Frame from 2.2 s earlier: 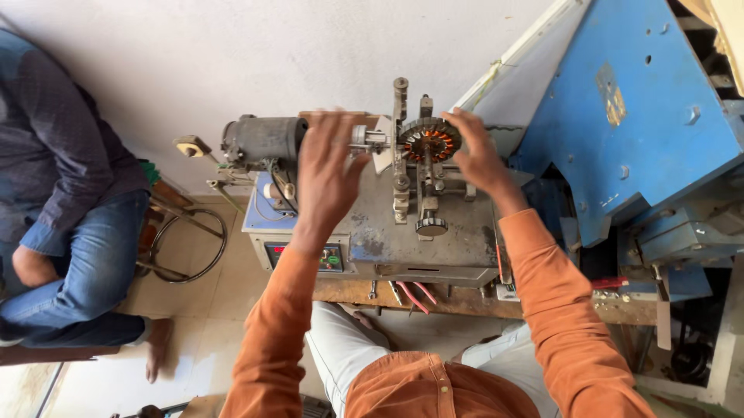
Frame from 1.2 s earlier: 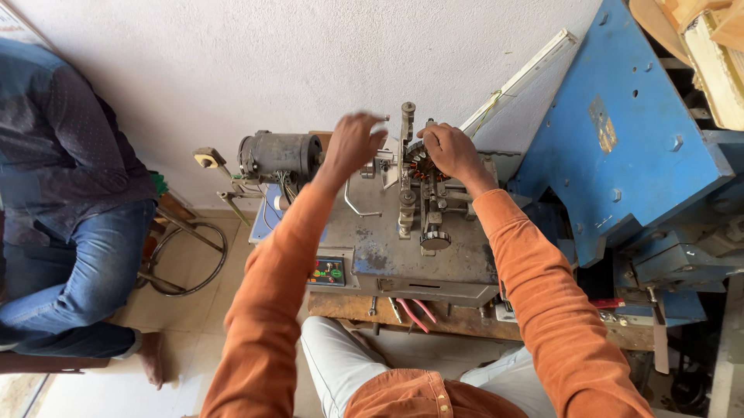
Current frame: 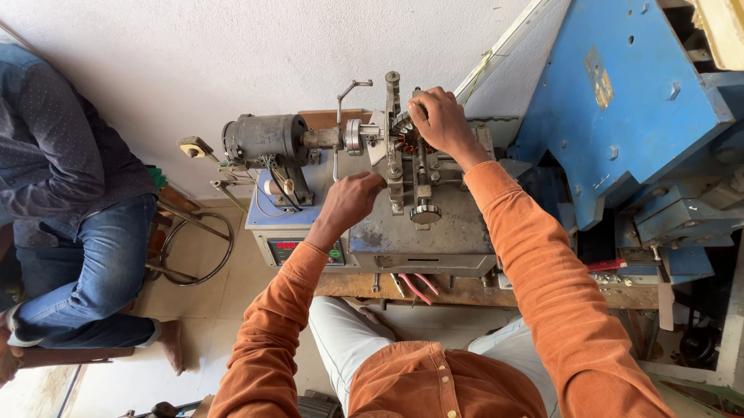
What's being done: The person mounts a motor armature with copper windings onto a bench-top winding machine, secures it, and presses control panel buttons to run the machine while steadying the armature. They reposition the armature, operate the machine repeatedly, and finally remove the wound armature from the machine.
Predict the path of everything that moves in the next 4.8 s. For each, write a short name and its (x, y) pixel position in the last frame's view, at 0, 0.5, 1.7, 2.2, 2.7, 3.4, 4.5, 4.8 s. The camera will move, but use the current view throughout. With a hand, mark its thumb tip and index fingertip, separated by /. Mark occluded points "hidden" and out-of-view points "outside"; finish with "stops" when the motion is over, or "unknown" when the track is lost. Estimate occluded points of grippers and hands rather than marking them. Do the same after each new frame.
round armature with copper windings: (418, 132) (414, 129) (405, 114) (409, 118) (413, 127) stops
bent metal winding flyer arm: (338, 137) (333, 137) (325, 125) (326, 134) stops
long flat metal lever: (476, 207) (476, 207) (476, 207) (476, 207) (476, 207) (476, 207) (479, 191) (481, 190)
left hand: (381, 186)/(379, 189) (376, 94)/(379, 101) (387, 81)/(371, 83) (375, 93)/(388, 82) (402, 107)/(404, 94) (413, 111)/(395, 117) (427, 98)/(417, 110) (431, 104)/(411, 111)
right hand: (401, 101)/(405, 99) (393, 95)/(397, 94) (368, 80)/(379, 93) (382, 88)/(385, 97) (421, 70)/(407, 72) (504, 235)/(502, 225) (494, 251)/(510, 230) (487, 255)/(507, 233)

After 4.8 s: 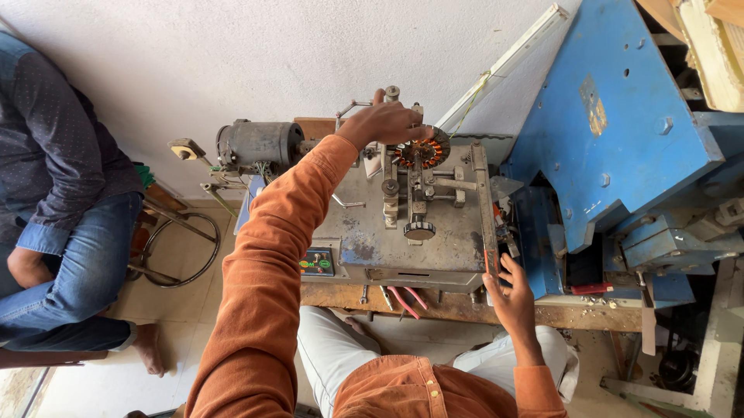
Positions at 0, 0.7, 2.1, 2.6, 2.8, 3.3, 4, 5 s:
long flat metal lever: (486, 215) (501, 214) (501, 210) (499, 215) (500, 221) (499, 227) (496, 222) (486, 222)
left hand: (435, 129)/(414, 133) (442, 130)/(417, 140) (397, 152)/(413, 137) (398, 150)/(410, 142) (394, 155)/(404, 145) (390, 155)/(409, 145) (389, 155)/(409, 139) (415, 143)/(405, 135)
right hand: (484, 273)/(502, 252) (512, 264)/(514, 239) (511, 269)/(514, 244) (508, 269)/(511, 243) (507, 275)/(511, 248) (503, 280)/(509, 251) (499, 280)/(507, 254) (480, 285)/(495, 256)

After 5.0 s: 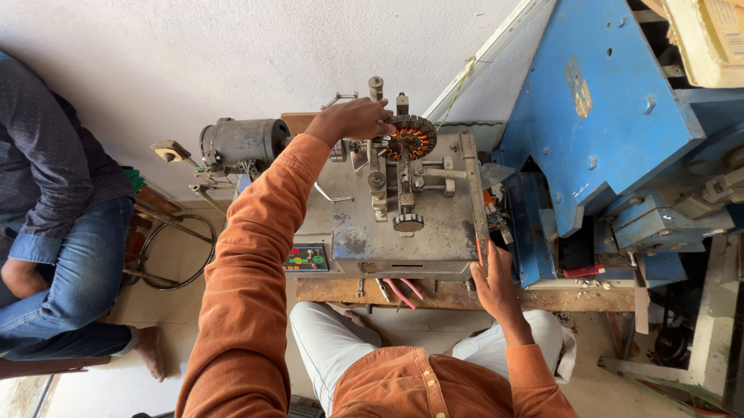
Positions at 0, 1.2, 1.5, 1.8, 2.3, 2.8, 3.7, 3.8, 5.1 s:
round armature with copper windings: (407, 137) (400, 145) (400, 142) (401, 141) (401, 135) (394, 142) (384, 146) stops
bent metal winding flyer arm: (320, 147) (320, 147) (320, 147) (317, 143) (300, 154) stops
left hand: (402, 127)/(392, 120) (423, 107)/(411, 103) (428, 107)/(408, 97) (361, 42)/(329, 41) (356, 243)/(347, 206) (313, 282)/(323, 289) (301, 269)/(313, 293) (301, 268)/(312, 293) (319, 266)/(316, 257)
right hand: (472, 265)/(486, 236) (368, 150)/(405, 95) (368, 148)/(406, 95) (373, 148)/(407, 100) (378, 154)/(409, 114) (374, 157)/(406, 122) (368, 165)/(396, 128) stops

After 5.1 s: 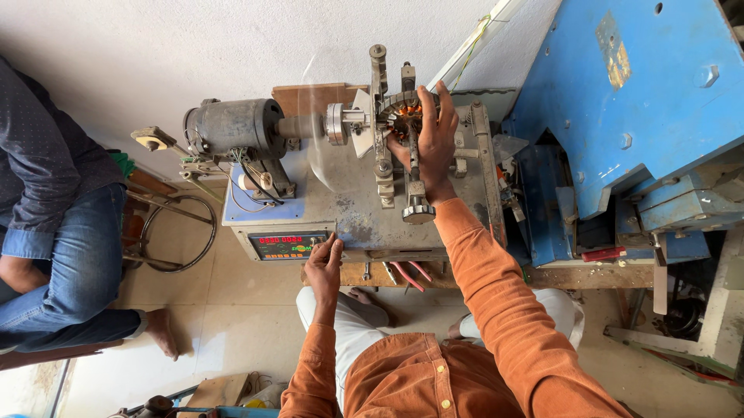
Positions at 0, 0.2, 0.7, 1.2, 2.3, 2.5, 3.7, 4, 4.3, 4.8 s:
right hand: (386, 134)/(422, 91) (385, 134)/(422, 91) (385, 135)/(419, 92) (384, 135)/(417, 92) (387, 135)/(419, 94) (396, 121)/(417, 88) (372, 129)/(410, 89) (373, 129)/(410, 90) (371, 133)/(410, 91) (378, 140)/(412, 98)

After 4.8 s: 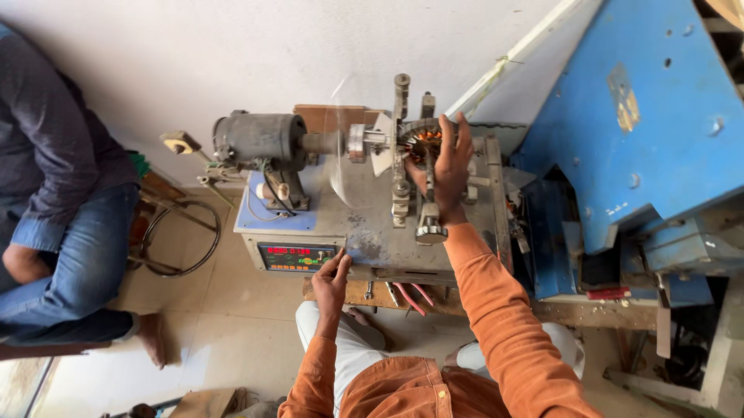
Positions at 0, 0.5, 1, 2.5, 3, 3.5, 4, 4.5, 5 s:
left hand: (348, 256)/(344, 246) (348, 255)/(346, 249) (348, 255)/(346, 246) (350, 255)/(353, 257) (350, 255)/(351, 252) (349, 255)/(353, 260) (349, 254)/(350, 250) stops

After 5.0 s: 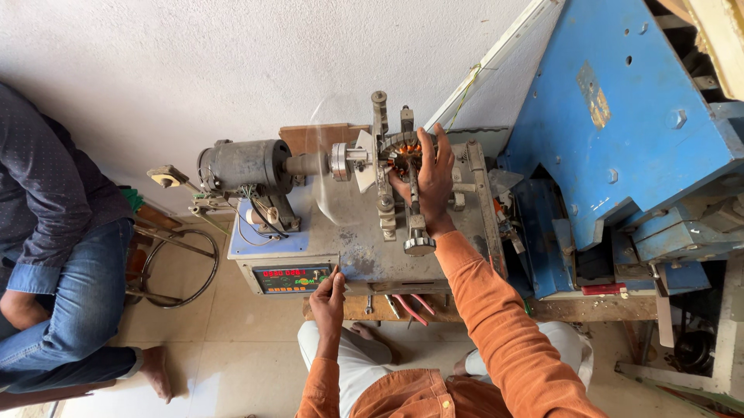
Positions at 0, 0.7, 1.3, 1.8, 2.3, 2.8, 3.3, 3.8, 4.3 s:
left hand: (340, 272)/(343, 267) (339, 273)/(338, 264) (339, 274)/(338, 264) (339, 273)/(340, 265) (339, 272)/(342, 267) (339, 273)/(341, 265) (342, 272)/(339, 266) (352, 247)/(327, 221) (363, 216)/(323, 185)
right hand: (389, 171)/(422, 131) (387, 172)/(420, 131) (388, 170)/(419, 130) (388, 170)/(420, 130) (388, 169)/(421, 130) (389, 169)/(421, 130) (387, 171)/(421, 131) (391, 174)/(423, 129) (443, 163)/(434, 139)

